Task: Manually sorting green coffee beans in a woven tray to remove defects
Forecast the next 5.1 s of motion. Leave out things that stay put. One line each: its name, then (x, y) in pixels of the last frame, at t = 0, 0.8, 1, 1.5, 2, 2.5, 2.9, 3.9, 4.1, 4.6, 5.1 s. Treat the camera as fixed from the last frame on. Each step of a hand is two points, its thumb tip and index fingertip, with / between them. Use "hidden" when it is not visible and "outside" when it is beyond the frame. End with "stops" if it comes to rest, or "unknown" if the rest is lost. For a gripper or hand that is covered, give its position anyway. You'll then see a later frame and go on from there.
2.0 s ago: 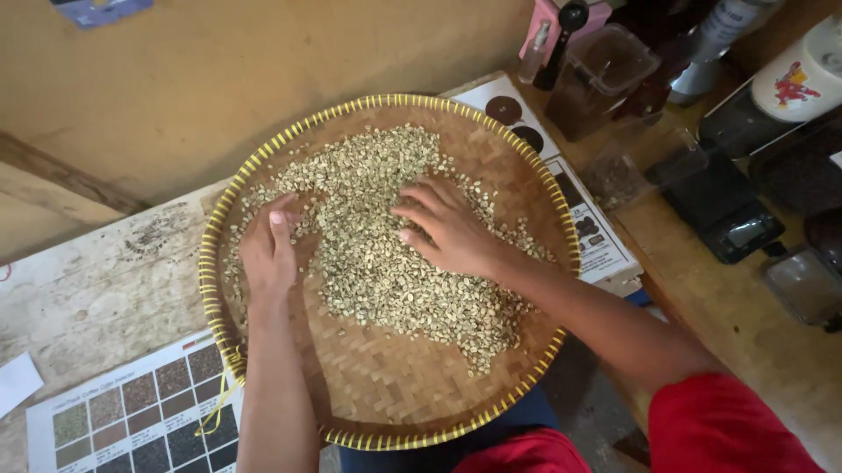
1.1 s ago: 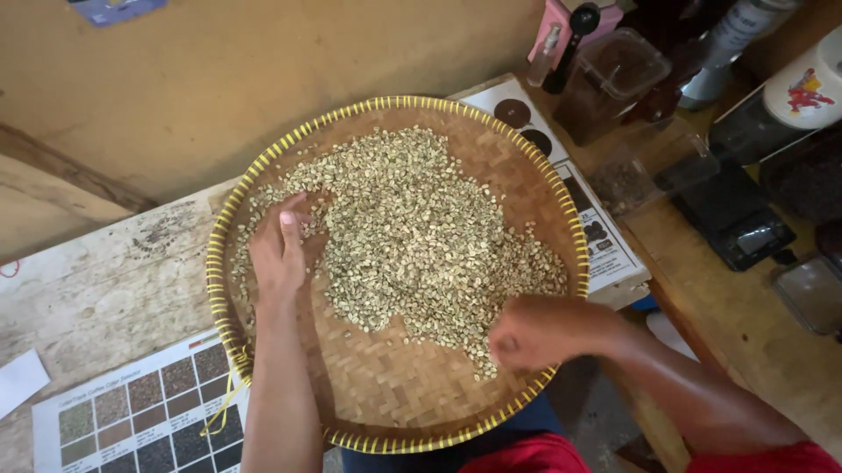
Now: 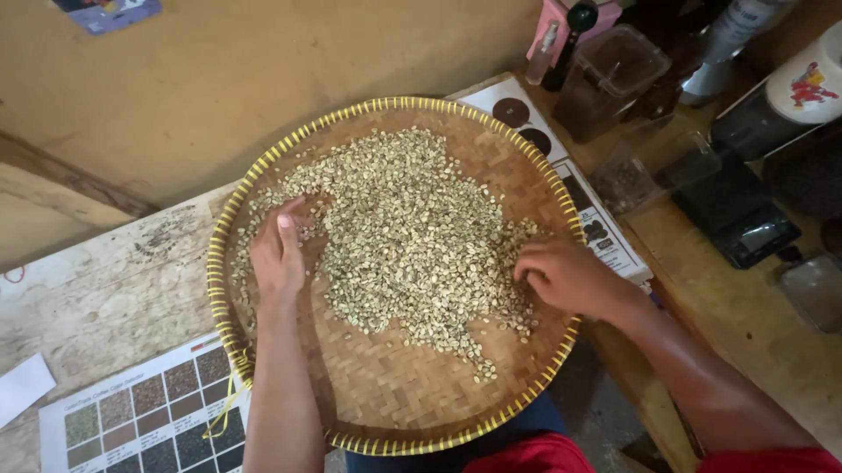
right hand: (529, 273)/(520, 281) (503, 188)/(495, 177) (501, 189)/(495, 184) (487, 185)/(486, 184) (501, 181)/(498, 179) (483, 198)/(477, 190) (487, 199)/(485, 195) (479, 199)/(476, 194) (489, 195)/(487, 191) (491, 197)/(485, 191) (492, 200)/(490, 196)

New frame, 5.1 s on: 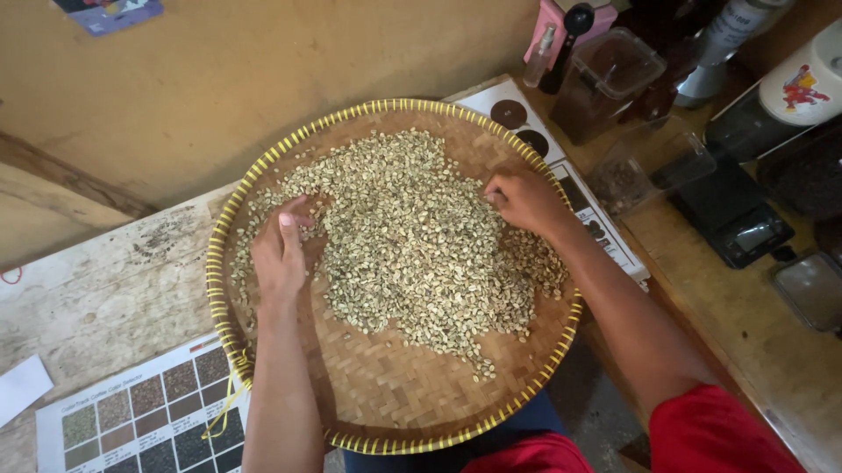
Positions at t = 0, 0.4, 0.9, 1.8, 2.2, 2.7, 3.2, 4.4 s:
left hand: (283, 215)/(308, 198) (283, 215)/(308, 197) (283, 214)/(307, 196) (286, 220)/(308, 202) (280, 216)/(307, 199) (275, 219)/(301, 199) (280, 218)/(304, 199) (383, 231)/(378, 208)
right hand: (490, 200)/(488, 196) (494, 198)/(497, 193) (532, 161)/(524, 167) (650, 139)/(651, 150) (617, 140)/(610, 136) (382, 367)/(366, 336) (367, 181)/(373, 159) (467, 317)/(450, 248)

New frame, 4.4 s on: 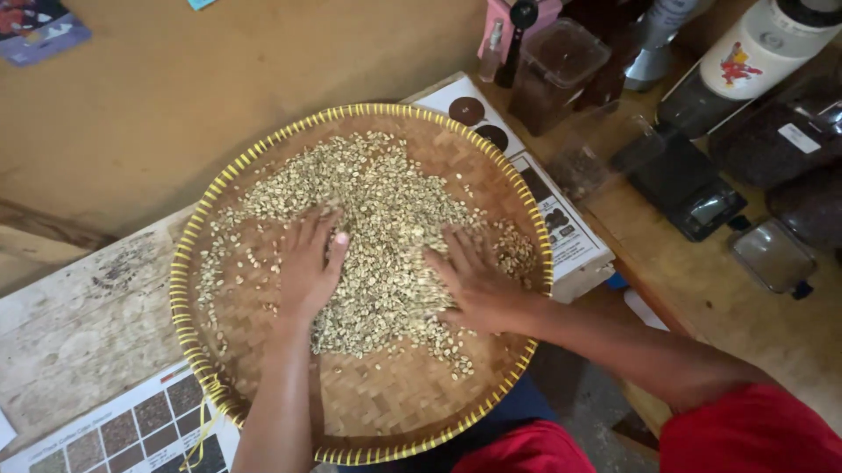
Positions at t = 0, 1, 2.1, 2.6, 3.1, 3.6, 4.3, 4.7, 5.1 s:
pile of green coffee beans: (375, 239) (359, 253) (361, 244) stops
left hand: (348, 238)/(342, 215) (270, 226)/(278, 221) (281, 225)/(287, 212) stops
right hand: (442, 315)/(417, 248) (371, 227)/(364, 201) (360, 292)/(344, 278) (342, 285)/(340, 282) (370, 268)/(372, 270) (343, 274)/(343, 277) (354, 255)/(353, 252) (343, 276)/(334, 280) (376, 269)/(364, 267)

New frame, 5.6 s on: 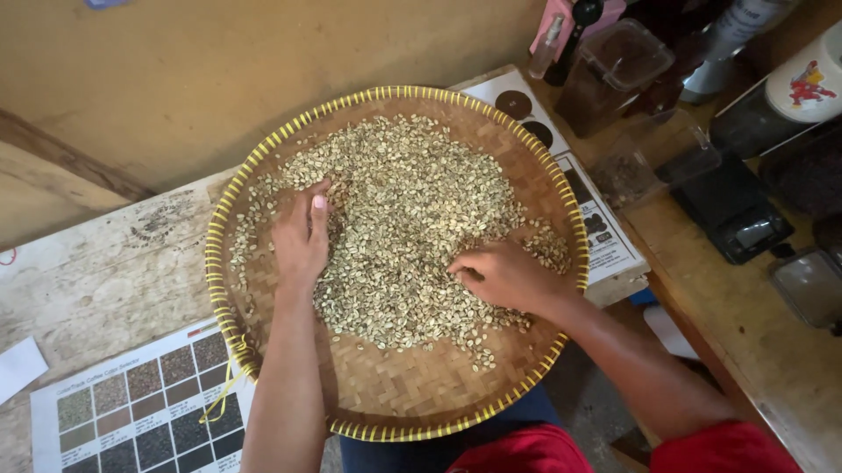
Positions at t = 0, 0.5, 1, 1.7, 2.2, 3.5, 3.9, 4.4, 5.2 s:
left hand: (320, 198)/(331, 182) (320, 199)/(331, 182) (318, 199)/(330, 183) (319, 198)/(330, 182) (318, 199)/(330, 184) (321, 200)/(337, 183) (321, 204)/(333, 190) (318, 205)/(331, 191) (251, 203)/(266, 184)
right hand: (465, 278)/(454, 277) (459, 274)/(449, 275) (454, 273)/(449, 277) (436, 330)/(432, 341) (433, 342)/(437, 344) (573, 223)/(560, 235) (681, 115)/(663, 136) (598, 153)/(589, 153) (307, 328)/(308, 307)

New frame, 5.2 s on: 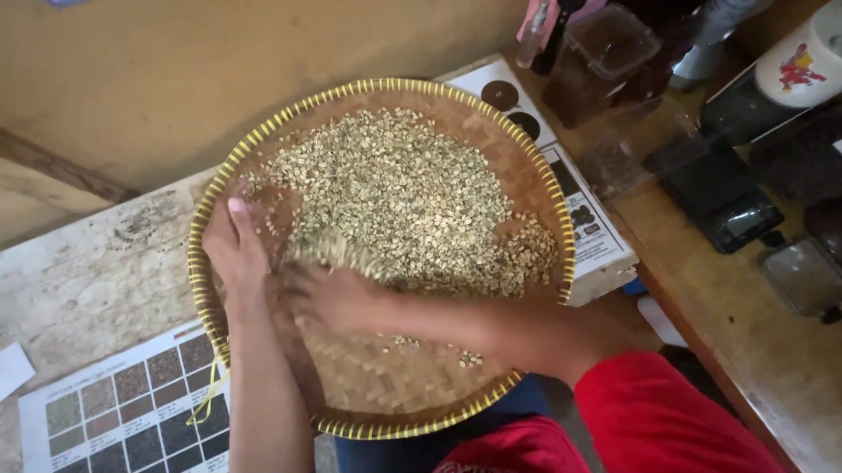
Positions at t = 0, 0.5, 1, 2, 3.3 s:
left hand: (229, 203)/(245, 183) (247, 199)/(264, 188) (254, 202)/(269, 182) (255, 201)/(272, 182) (258, 200)/(276, 181)
right hand: (290, 328)/(292, 307) (375, 246)/(353, 222) (426, 334)/(393, 325) (503, 315)/(510, 316) (479, 217)/(476, 214)

